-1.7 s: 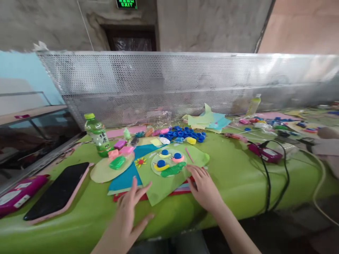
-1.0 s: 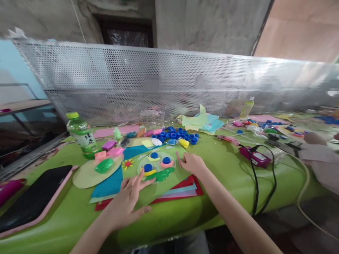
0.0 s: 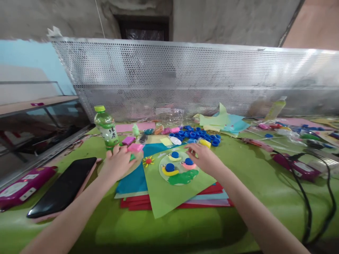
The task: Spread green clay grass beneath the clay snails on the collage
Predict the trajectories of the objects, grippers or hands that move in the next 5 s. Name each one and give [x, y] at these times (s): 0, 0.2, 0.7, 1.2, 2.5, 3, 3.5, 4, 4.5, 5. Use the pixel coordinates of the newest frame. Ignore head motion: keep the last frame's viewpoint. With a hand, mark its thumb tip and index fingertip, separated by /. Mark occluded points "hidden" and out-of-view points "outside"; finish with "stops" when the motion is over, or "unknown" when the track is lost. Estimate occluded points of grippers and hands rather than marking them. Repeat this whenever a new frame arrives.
green clay in clear wrapper: [131, 157] [136, 157] [156, 155] [154, 160] [154, 165] [144, 165] [134, 166] [125, 166] stops
left hand: [136, 157]/[133, 150] [141, 160]/[139, 150] [160, 158]/[159, 147] [160, 162]/[156, 151] [161, 167]/[164, 153] unknown
right hand: [185, 153]/[184, 149] [158, 155]/[157, 153] [168, 150]/[167, 149] [163, 157]/[163, 153] [165, 164]/[165, 164] [184, 141]/[181, 140] [184, 164]/[180, 163] [181, 180]/[178, 184] [185, 190]/[179, 183] [185, 197]/[178, 181]

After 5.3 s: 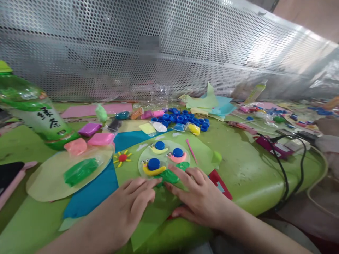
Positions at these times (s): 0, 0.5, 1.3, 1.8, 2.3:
left hand: [140, 202]/[148, 207] [147, 202]/[156, 205] [141, 199]/[159, 202] unknown
right hand: [169, 216]/[167, 185] [179, 209]/[172, 177] [192, 181]/[183, 168] [196, 159]/[193, 148] [188, 150]/[188, 145]

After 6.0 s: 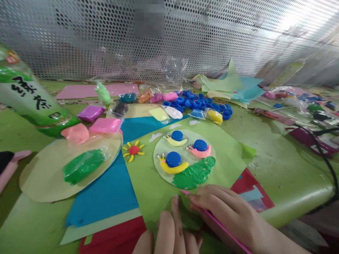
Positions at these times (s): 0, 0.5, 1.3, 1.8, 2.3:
pink sculpting tool: [215, 220] [224, 219] [232, 188] [224, 192] [211, 217]
right hand: [204, 207]/[193, 208] [201, 198]/[192, 202] [207, 180]/[209, 192] [203, 186]/[198, 188] [190, 201]/[183, 201]

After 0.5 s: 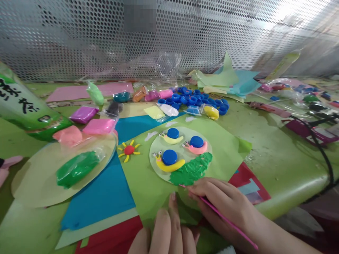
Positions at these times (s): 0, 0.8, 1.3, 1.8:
pink sculpting tool: [220, 214] [227, 183] [220, 188] [207, 212]
right hand: [197, 194]/[189, 199] [203, 177]/[205, 188] [199, 183]/[194, 185] [186, 198]/[179, 198]

